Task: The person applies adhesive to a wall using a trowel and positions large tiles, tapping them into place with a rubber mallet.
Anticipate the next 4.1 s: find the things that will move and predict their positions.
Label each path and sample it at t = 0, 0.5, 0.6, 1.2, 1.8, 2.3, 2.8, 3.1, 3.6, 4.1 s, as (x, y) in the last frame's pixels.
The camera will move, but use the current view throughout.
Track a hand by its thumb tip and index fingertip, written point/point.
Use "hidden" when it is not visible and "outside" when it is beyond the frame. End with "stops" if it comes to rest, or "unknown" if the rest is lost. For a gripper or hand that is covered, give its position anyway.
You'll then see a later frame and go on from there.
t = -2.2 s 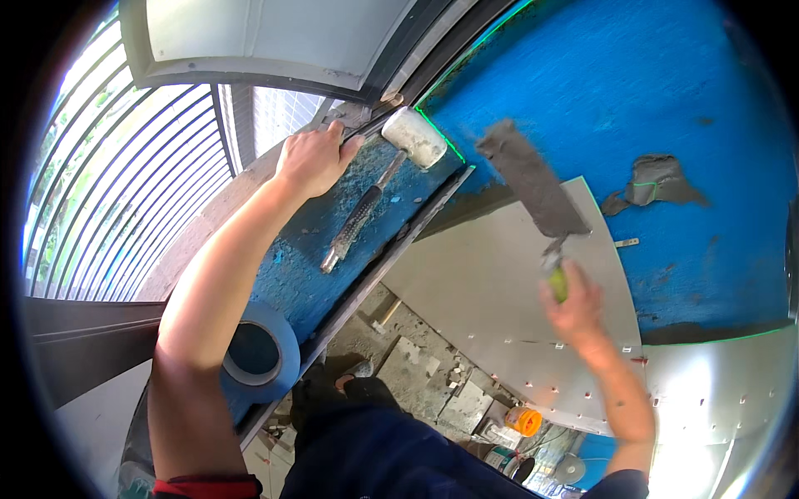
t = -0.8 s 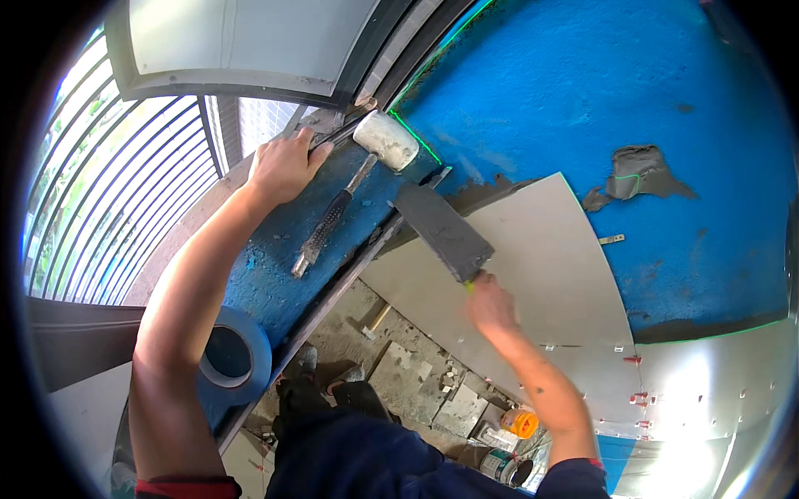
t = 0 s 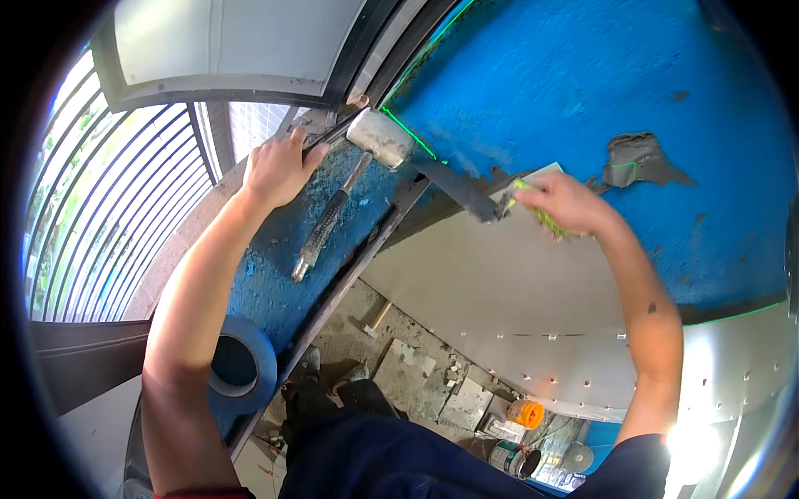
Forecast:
trowel with green handle: (481, 205) (454, 238) (448, 257) (481, 170) (446, 250) (432, 298) (435, 247) (472, 234) (424, 293) (362, 322)
left hand: (323, 148)/(297, 143) (322, 144)/(297, 146) (321, 144)/(297, 145) (323, 144)/(297, 145) (325, 145)/(301, 144) (322, 146)/(297, 142) (308, 144)/(286, 141) (304, 144)/(285, 145) (305, 144)/(283, 142) (276, 155)/(287, 137)
right hand: (518, 194)/(534, 213) (487, 217)/(517, 236) (494, 235)/(524, 253) (499, 189)/(517, 180) (504, 266)/(522, 255) (460, 335)/(454, 342) (447, 277)/(439, 291) (491, 277)/(480, 289) (461, 347)/(466, 348) (399, 355)/(382, 372)

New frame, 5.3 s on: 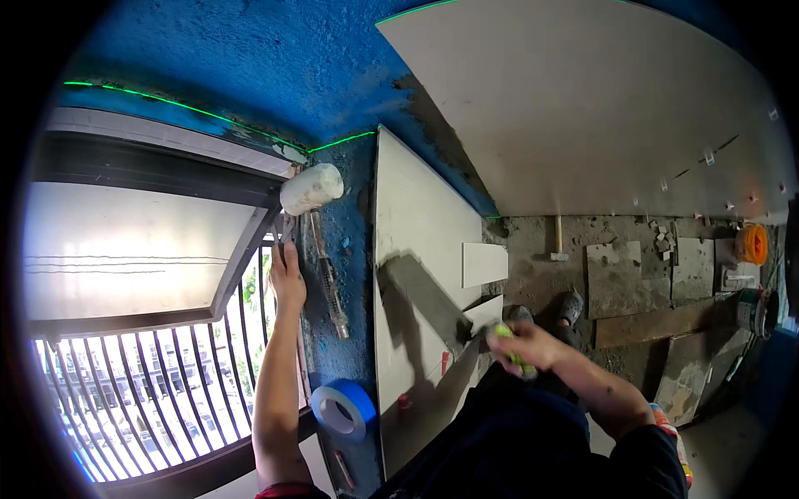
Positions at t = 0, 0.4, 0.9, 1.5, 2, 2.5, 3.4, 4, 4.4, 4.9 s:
trowel with green handle: (439, 312) (422, 288) (581, 298) (743, 195) (632, 299) (542, 282) (491, 223) (476, 216) (475, 216) (465, 202)
left hand: (292, 257)/(286, 239) (289, 260)/(283, 239) (300, 236)/(291, 230) (313, 234)/(313, 242) (310, 230)/(311, 234) (310, 240)/(308, 246) (303, 246)/(300, 249) (306, 247)/(305, 256) (310, 245)/(309, 255) (313, 236)/(314, 247)
right hand: (490, 339)/(499, 352) (467, 316)/(478, 333) (602, 329)/(598, 344) (694, 305)/(698, 299) (616, 346)/(623, 348) (551, 295)/(552, 304) (485, 211)/(484, 219) (464, 220)/(468, 230) (456, 231)/(463, 241) (438, 232)/(452, 241)

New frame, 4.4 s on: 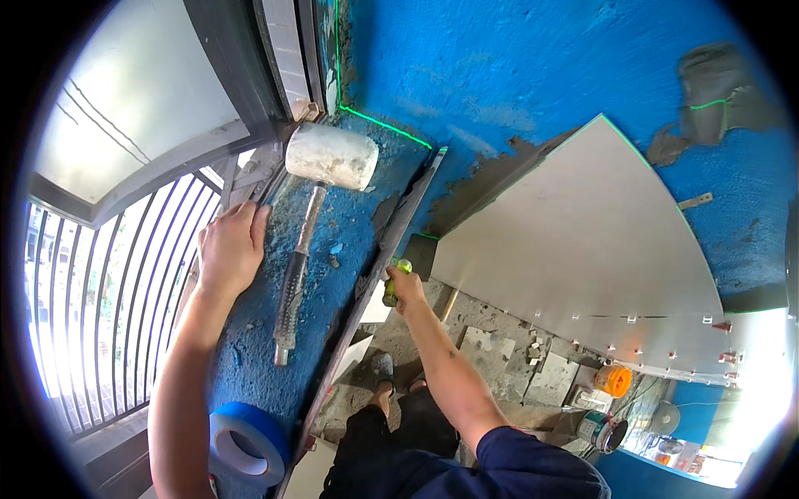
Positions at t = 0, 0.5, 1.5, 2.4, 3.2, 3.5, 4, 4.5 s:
trowel with green handle: (413, 263) (437, 257) (462, 209) (480, 243) (587, 277) (632, 225) (703, 230) (538, 256)
right hand: (388, 268)/(389, 281) (396, 271)/(399, 284) (427, 274)/(424, 276) (475, 325)/(473, 325) (591, 366)/(561, 376) (584, 316)/(572, 322) (650, 324)/(625, 325) (571, 358)/(553, 355)

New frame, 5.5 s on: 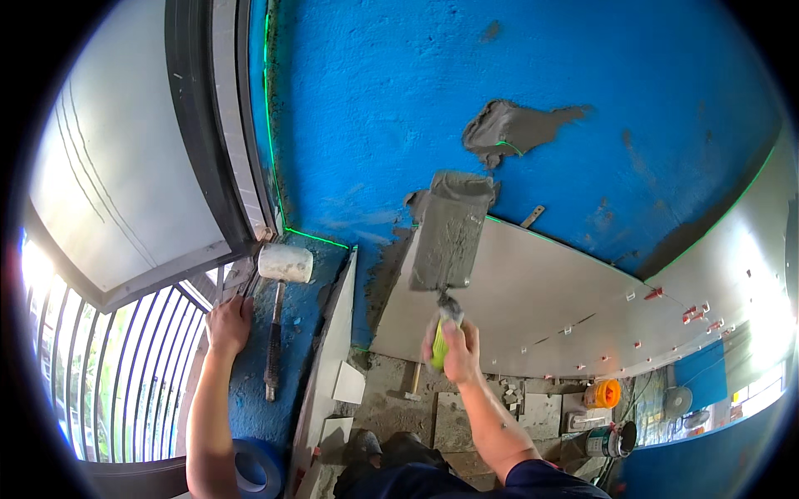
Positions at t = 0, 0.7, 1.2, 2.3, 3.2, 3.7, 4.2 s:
trowel with green handle: (447, 252) (536, 241) (488, 220) (482, 229) (488, 253) (490, 212) (496, 275)
right hand: (441, 324)/(435, 333) (504, 305)/(514, 297) (514, 272)/(523, 250) (508, 272)/(517, 255) (471, 311)/(485, 298) (506, 268)/(517, 253) (489, 338)/(494, 321)

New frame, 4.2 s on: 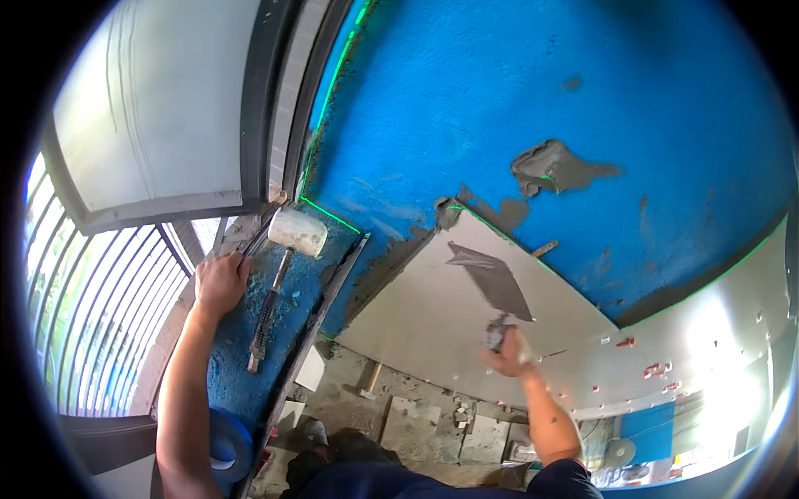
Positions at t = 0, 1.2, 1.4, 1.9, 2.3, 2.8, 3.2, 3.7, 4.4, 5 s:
trowel with green handle: (498, 292) (395, 242) (386, 271) (446, 338) (449, 387) (464, 437) (466, 438) (441, 431) (378, 403) (339, 365)
left hand: (248, 260)/(237, 270) (237, 261)/(225, 269) (235, 260)/(223, 269) (226, 252)/(217, 259) (228, 246)/(218, 250) (201, 229)/(193, 227) (246, 270)/(249, 260) (357, 456)/(351, 456) (334, 434)/(333, 434) (370, 398)/(369, 392)
right hand: (480, 349)/(487, 335) (378, 279)/(381, 282) (379, 308)/(383, 308) (456, 382)/(463, 371) (462, 425)/(466, 416) (464, 460)/(469, 461) (464, 459)/(467, 459) (453, 452)/(457, 456) (390, 414)/(396, 423) (337, 372)/(340, 382)

